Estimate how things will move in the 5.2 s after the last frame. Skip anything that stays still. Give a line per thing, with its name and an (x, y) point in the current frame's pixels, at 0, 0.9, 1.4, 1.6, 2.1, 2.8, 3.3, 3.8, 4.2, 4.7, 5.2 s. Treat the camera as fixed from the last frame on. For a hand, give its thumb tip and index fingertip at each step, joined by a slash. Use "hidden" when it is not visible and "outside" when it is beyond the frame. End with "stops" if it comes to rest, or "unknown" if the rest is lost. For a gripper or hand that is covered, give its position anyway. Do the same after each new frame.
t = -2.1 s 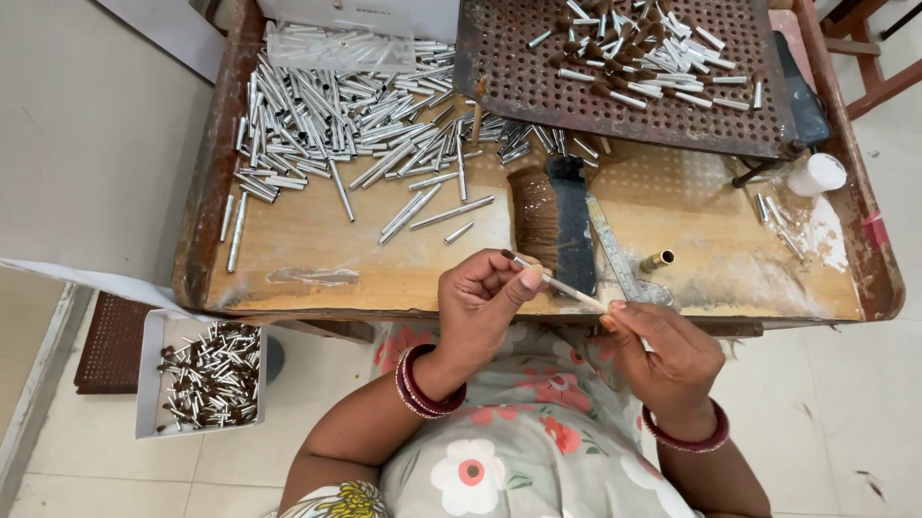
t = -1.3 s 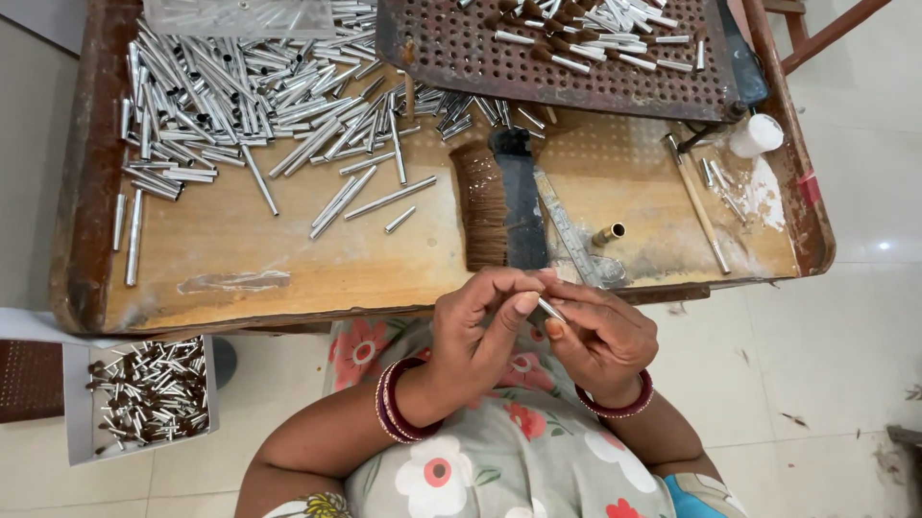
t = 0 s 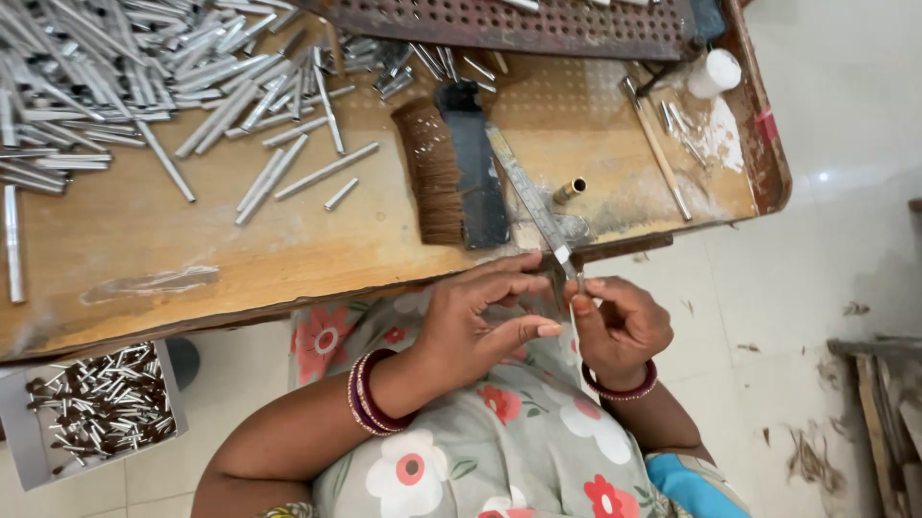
silver ferrule with brown bristles: (576, 281) (601, 214) hidden hidden hidden hidden hidden hidden hidden hidden hidden
tuft of brown bristles: hidden hidden hidden hidden (448, 249) (463, 232) (506, 251) (513, 223) (549, 248) (582, 182) hidden
left hand: (544, 326)/(541, 288) (510, 290)/(510, 274) (453, 258)/(450, 171) (490, 253)/(442, 139) (380, 231)/(330, 181) (443, 249)/(437, 233) (504, 253)/(490, 263) (490, 214)/(484, 235) (545, 248)/(538, 263) (567, 195)/(586, 125) (544, 195)/(542, 119)
right hand: (577, 298)/(592, 287) (616, 221)/(627, 207) (521, 225)/(527, 200) (502, 235)/(507, 216) (455, 246)/(454, 234) (483, 221)/(488, 211) (514, 257)/(527, 237) (612, 198)/(634, 176) (553, 260)/(560, 240) (601, 179)/(596, 180) (559, 248)/(593, 166)

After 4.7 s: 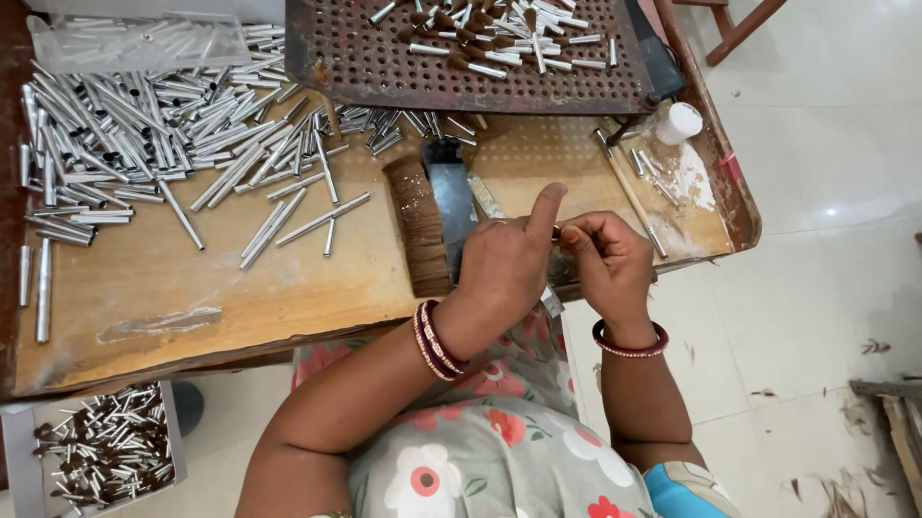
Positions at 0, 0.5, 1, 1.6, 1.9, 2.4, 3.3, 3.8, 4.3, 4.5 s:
short silver ferrule: (330, 237) (330, 237) (330, 237) (330, 237) (330, 237) (390, 244) (383, 235) stops
tuft of brown bristles: (556, 230) hidden hidden (573, 233) (570, 231) (564, 227) (549, 283) (542, 295) (538, 294) (548, 299)
left hand: (543, 242)/(553, 182) (517, 245)/(506, 183) (401, 240)/(392, 248) (400, 245)/(383, 238) (399, 245)/(382, 238) (402, 248)/(386, 241) (526, 282)/(527, 281) (530, 293)/(530, 309) (522, 292)/(518, 296) (523, 290)/(523, 304)
right hand: (572, 226)/(569, 228) (539, 290)/(560, 217) (539, 249)/(560, 242) (548, 242)/(567, 228) (537, 243)/(558, 236) (536, 244)/(561, 225) (579, 280)/(572, 274) (544, 303)/(550, 282) (573, 301)/(571, 264) (532, 330)/(536, 282)

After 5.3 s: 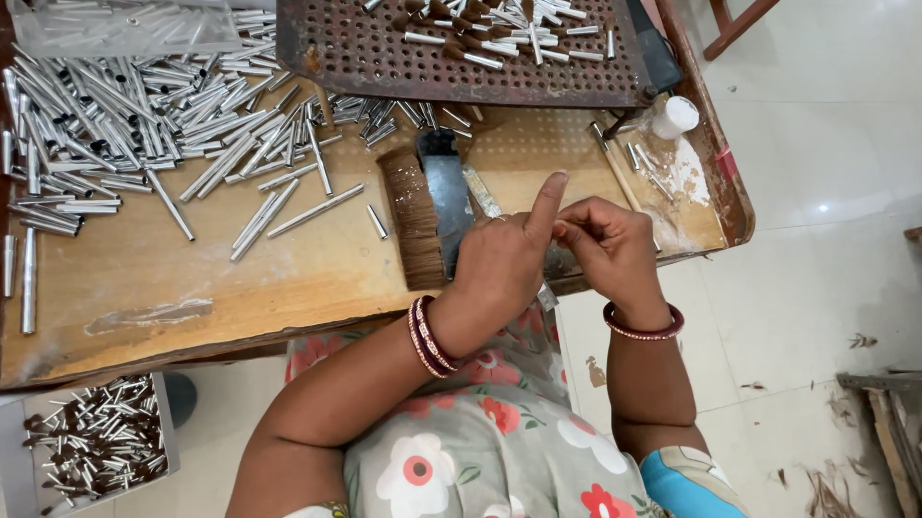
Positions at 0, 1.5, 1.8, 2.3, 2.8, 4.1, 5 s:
short silver ferrule: (377, 220) (377, 220) (377, 220) (377, 220) (377, 220) (377, 240) (496, 294)
small brass cylinder mould: hidden (557, 223) (554, 222) (536, 220) stops
tuft of brown bristles: (556, 227) hidden hidden (554, 216) (555, 267) (562, 270) (526, 293)
left hand: (531, 241)/(549, 170) (391, 230)/(384, 238) (389, 228)/(381, 235) (391, 231)/(383, 239) (525, 271)/(521, 247) (368, 248)/(372, 228) (488, 297)/(492, 283)
right hand: (562, 219)/(562, 222) (530, 233)/(549, 224) (532, 229)/(556, 219) (550, 212)/(559, 208) (589, 261)/(582, 254) (571, 273)/(581, 262) (522, 290)/(533, 278)

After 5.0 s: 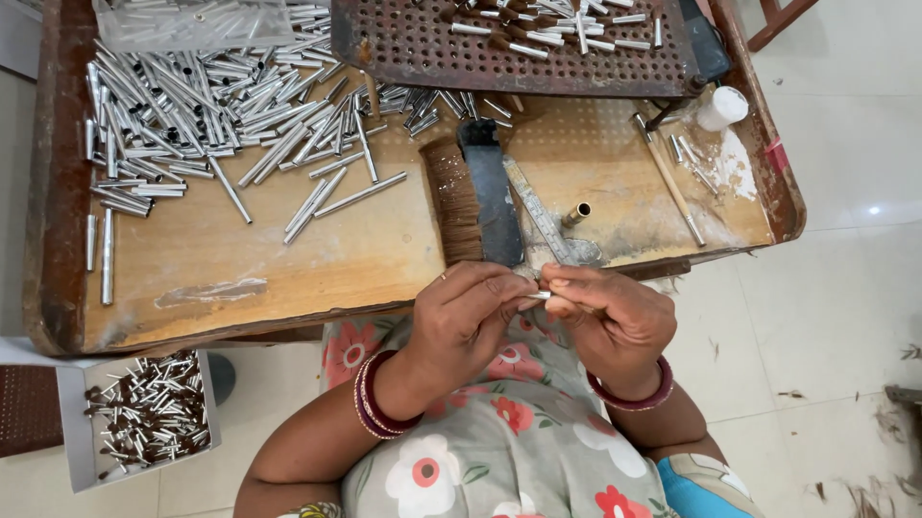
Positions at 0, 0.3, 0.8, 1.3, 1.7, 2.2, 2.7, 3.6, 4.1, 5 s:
thin wooden stick: (668, 178) (668, 178) (668, 178) (668, 178) (627, 192) (533, 290) (651, 164) stops
short silver ferrule: (533, 295) (526, 296) (535, 304) (518, 284) (452, 251) (458, 257) (498, 285) (537, 322) (554, 327) (593, 316)
tuft of brown bristles: (559, 295) (559, 296) (556, 302) (537, 295) (487, 263) (486, 269) (485, 276) (526, 297) (547, 308) (584, 302)
left hand: (520, 297)/(526, 283) (516, 299)/(516, 286) (531, 311)/(526, 294) (514, 299)/(519, 283) (451, 256)/(454, 245) (455, 259)/(460, 252) (504, 286)/(504, 275) (510, 296)/(518, 302) (551, 337)/(547, 330) (547, 343)/(539, 328)
right hand: (555, 292)/(568, 280) (533, 350)/(546, 279) (553, 376)/(555, 275) (545, 289)/(547, 270) (641, 219)/(649, 217) (555, 300)/(565, 289) (567, 272)/(578, 242) (545, 332)/(553, 314) (551, 342)/(573, 329) (605, 328)/(607, 319)

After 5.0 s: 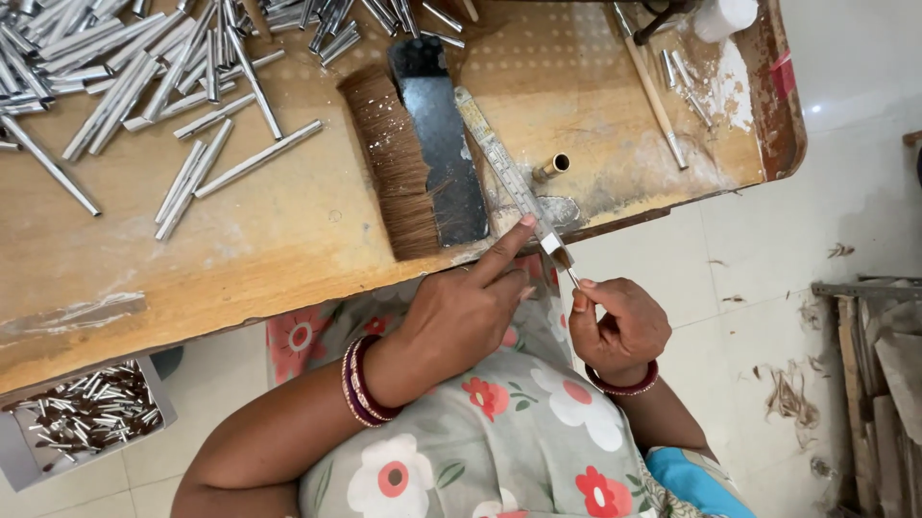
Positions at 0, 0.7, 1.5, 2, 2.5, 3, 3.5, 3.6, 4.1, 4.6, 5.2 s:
small brass cylinder mould: (552, 168) (552, 168) (552, 168) (552, 168) (552, 168) (552, 168) (557, 173) (558, 174) (563, 178) (574, 176) (569, 168)
tuft of brown bristles: hidden hidden (422, 238) (422, 223) (480, 258) (582, 179) (567, 174) hidden hidden hidden (578, 161)
left hand: (521, 309)/(512, 293) (392, 206)/(375, 170) (346, 222)/(288, 169) (416, 240)/(408, 224) (482, 262)/(463, 272) (487, 201)/(483, 207) (545, 196)/(573, 102) (540, 195)/(580, 109) (446, 194)/(413, 149) (355, 187)/(346, 193) (355, 189)/(350, 191)
right hand: (585, 288)/(588, 280) (561, 55)/(565, 49) (429, 239)/(427, 224) (433, 217)/(441, 212) (493, 258)/(511, 255) (608, 181)/(608, 179) (577, 159)/(579, 162) (574, 169)/(576, 163) (549, 188)/(590, 122) (543, 178)/(567, 163) (545, 181)/(573, 159)

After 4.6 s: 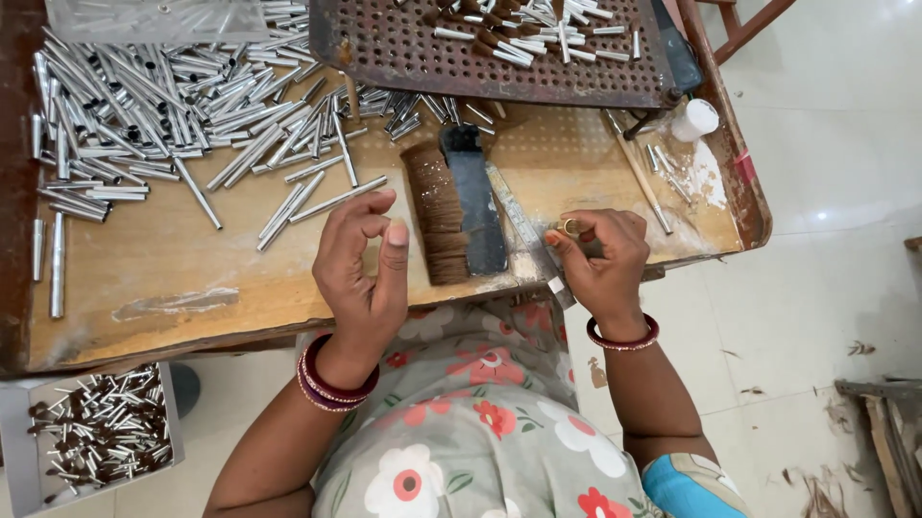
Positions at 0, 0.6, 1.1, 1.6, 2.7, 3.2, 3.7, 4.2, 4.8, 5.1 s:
short silver ferrule: hidden hidden hidden hidden hidden (326, 157) (531, 330) (526, 300) (528, 307) (526, 308)
small brass cylinder mould: (572, 230) (567, 223) (554, 224) stops
tuft of brown bristles: hidden (574, 218) (580, 223) (557, 279) (588, 277) (583, 280) (555, 298) (547, 302) (548, 312) hidden
left hand: (402, 223)/(394, 228) (402, 225)/(396, 227) (459, 243)/(448, 220) (541, 272)/(538, 284) (291, 160)/(294, 155) (305, 187)/(319, 156) (539, 341)/(540, 335) (515, 303)/(515, 286) (513, 309)/(516, 294) (516, 311)/(512, 297)
right hand: (546, 232)/(566, 220) (548, 233)/(571, 217) (594, 215)/(593, 215) (585, 285)/(575, 274) (603, 283)/(610, 272) (593, 285)/(601, 273) (578, 296)/(576, 283) (563, 301)/(560, 291) (531, 318)/(546, 295) (535, 316)/(551, 290)

